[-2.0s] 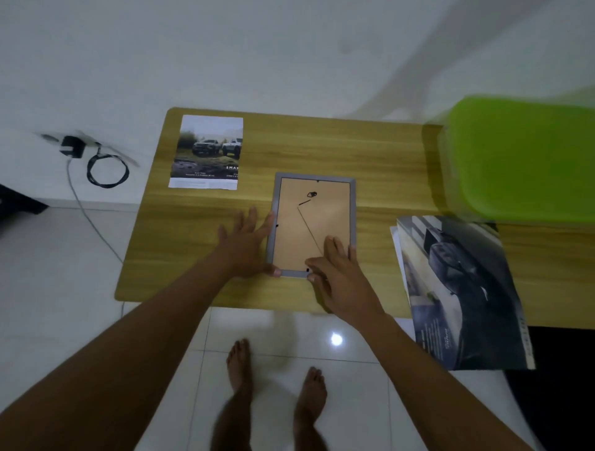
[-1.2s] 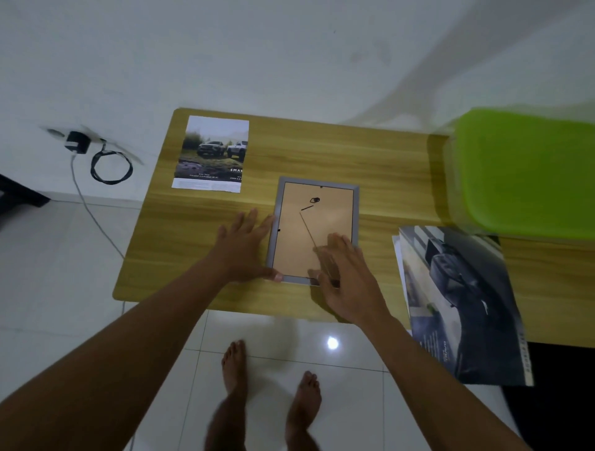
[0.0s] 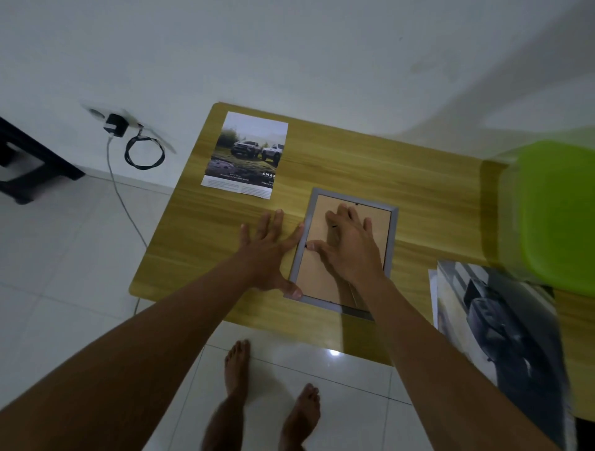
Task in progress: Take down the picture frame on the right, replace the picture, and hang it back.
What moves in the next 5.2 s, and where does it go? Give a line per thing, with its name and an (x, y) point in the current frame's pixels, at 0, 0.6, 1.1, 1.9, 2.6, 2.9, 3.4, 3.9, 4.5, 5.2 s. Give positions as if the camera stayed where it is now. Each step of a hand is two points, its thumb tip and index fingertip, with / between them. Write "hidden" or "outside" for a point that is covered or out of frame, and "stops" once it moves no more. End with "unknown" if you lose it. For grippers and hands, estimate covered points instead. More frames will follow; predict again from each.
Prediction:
right hand: (311, 239)/(330, 211) (308, 239)/(332, 211) (306, 240)/(331, 213) (310, 246)/(307, 224) (305, 236)/(306, 227) (307, 236)/(308, 219) (360, 204)/(363, 198) (363, 199)/(363, 203) (363, 197)/(366, 194) (346, 261)/(365, 253)

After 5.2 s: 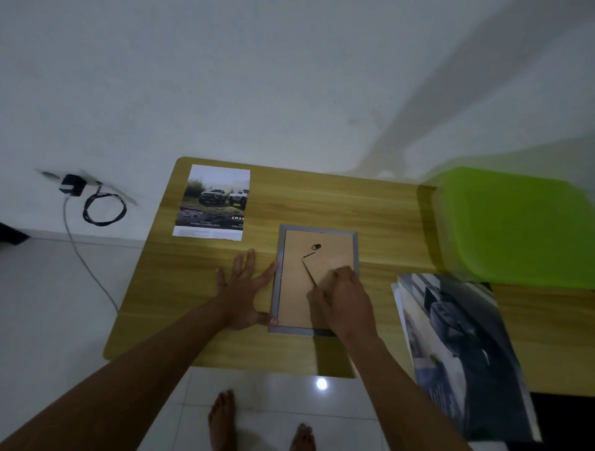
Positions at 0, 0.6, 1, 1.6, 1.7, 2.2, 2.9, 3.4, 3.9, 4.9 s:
brown backing board: (316, 279) (316, 279) (316, 279) (316, 279) (316, 279) (318, 281) (330, 263) (386, 232) (391, 219) (394, 219)
left hand: (278, 323)/(276, 261) (277, 325)/(275, 262) (276, 326)/(277, 262) (278, 325)/(279, 264) (278, 325)/(279, 264) (279, 326)/(280, 264) (283, 323)/(277, 260) (275, 291)/(280, 251) (277, 292)/(278, 249) (290, 279)/(282, 250)
right hand: (320, 288)/(334, 278) (317, 288)/(335, 272) (318, 266)/(339, 264) (323, 230)/(323, 231) (325, 230)/(324, 230) (307, 282)/(330, 268) (326, 265)/(347, 250) (381, 223)/(403, 217) (378, 226)/(394, 210) (316, 293)/(333, 258)

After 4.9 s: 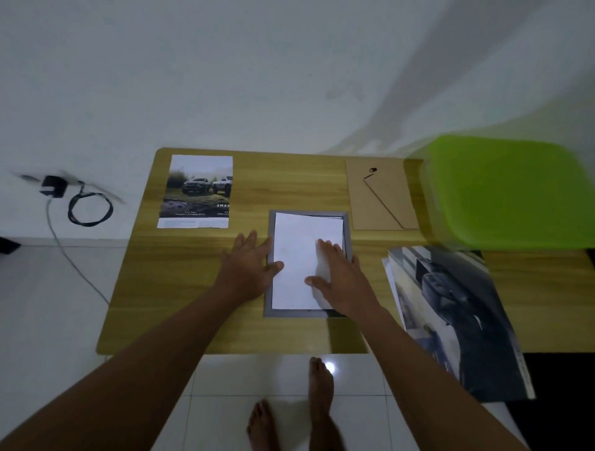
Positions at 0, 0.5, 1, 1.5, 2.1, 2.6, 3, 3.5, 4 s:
leaf art print: (308, 261) (306, 262) (307, 262) (308, 259) (309, 259) (303, 259) (312, 251) (314, 257) (377, 286)
left hand: (280, 261)/(270, 234) (292, 263)/(271, 225) (300, 279)/(281, 228) (292, 254)/(273, 214) (276, 226)/(278, 210) (271, 232)/(274, 212) (283, 227)/(281, 203) (287, 243)/(274, 219) (343, 261)/(310, 219)
right hand: (307, 273)/(322, 237) (315, 270)/(327, 239) (313, 269)/(328, 239) (317, 262)/(327, 239) (324, 261)/(327, 238) (320, 261)/(321, 246) (276, 272)/(305, 238) (352, 262)/(347, 226) (417, 290)/(423, 258)

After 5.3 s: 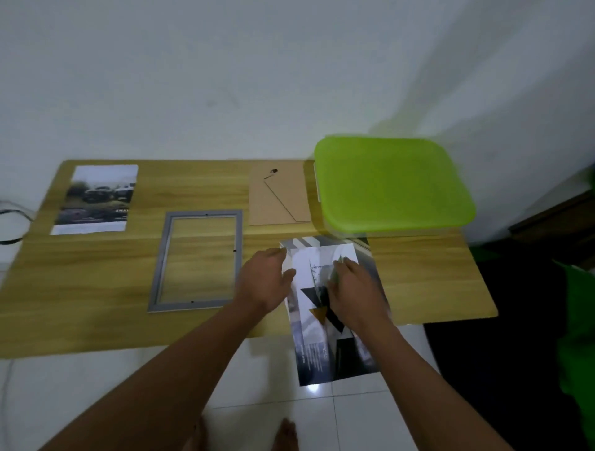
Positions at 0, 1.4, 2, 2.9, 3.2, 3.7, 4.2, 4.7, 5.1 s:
car picture: (97, 199) (88, 196) (80, 191) (148, 196) (184, 233) (197, 260) (200, 257) stops
left hand: (292, 267)/(283, 250) (66, 214)/(55, 186) (50, 185)/(49, 170) (119, 200)/(104, 189) (149, 247)/(151, 215) (169, 263)/(168, 238) (178, 275)/(176, 244) (155, 253)/(161, 235) (154, 262)/(159, 224)
right hand: (334, 279)/(337, 266) (86, 212)/(99, 182) (77, 205)/(90, 176) (179, 219)/(168, 186) (206, 254)/(196, 218) (219, 269)/(223, 255) (211, 272)/(221, 245) (240, 221)/(254, 205) (275, 191)/(291, 187)

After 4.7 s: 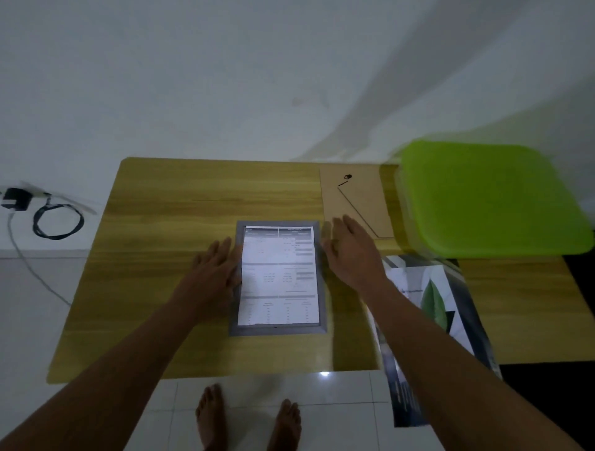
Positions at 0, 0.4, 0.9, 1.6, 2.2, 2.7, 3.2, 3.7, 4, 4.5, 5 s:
brown backing board: (355, 201) (355, 201) (357, 189) (282, 266) (279, 276) stops
left hand: (238, 273)/(236, 249) (231, 279)/(235, 237) (230, 280)/(236, 240) (235, 279)/(238, 239) stops
right hand: (326, 239)/(337, 220) (355, 203)/(370, 198) (359, 186)/(378, 183) (283, 264)/(301, 260) (278, 277)/(295, 271) (278, 280)/(296, 262) (274, 306)/(286, 275) (271, 326)/(287, 280) (271, 322)/(287, 279) (274, 311)/(286, 283) (244, 275)/(288, 246)

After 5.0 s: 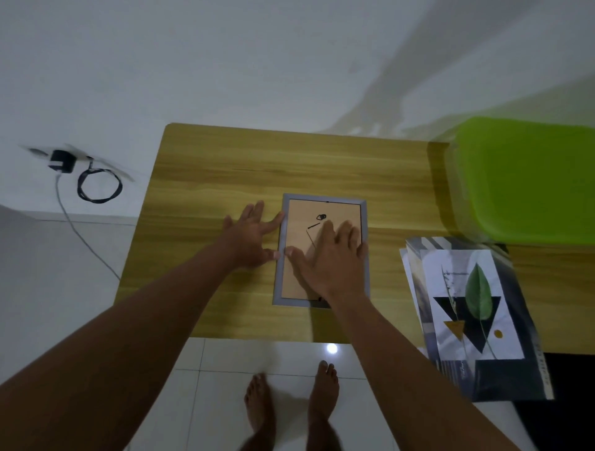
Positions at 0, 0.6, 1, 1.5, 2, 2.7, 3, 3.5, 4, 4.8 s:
gray picture frame: (323, 250) (323, 250) (323, 250) (323, 250) (323, 250) (323, 250) (321, 250) (323, 240) (349, 182) (581, 67)
brown backing board: (323, 250) (323, 250) (323, 250) (323, 250) (323, 250) (323, 250) (322, 250) (322, 241) (350, 182) hidden
left hand: (281, 252)/(283, 208) (279, 253)/(283, 209) (280, 253)/(282, 208) (280, 253)/(283, 207) (280, 253)/(283, 207) (280, 254)/(283, 207) (281, 252)/(281, 237) (291, 252)/(280, 213) (316, 220)/(301, 130) (471, 72)/outside
right hand: (290, 246)/(331, 221) (288, 243)/(331, 217) (290, 243)/(331, 217) (324, 226)/(332, 197) (322, 229)/(327, 205) (337, 227)/(334, 204) (353, 253)/(361, 241) (360, 258)/(372, 229) (389, 184)/(396, 168) outside

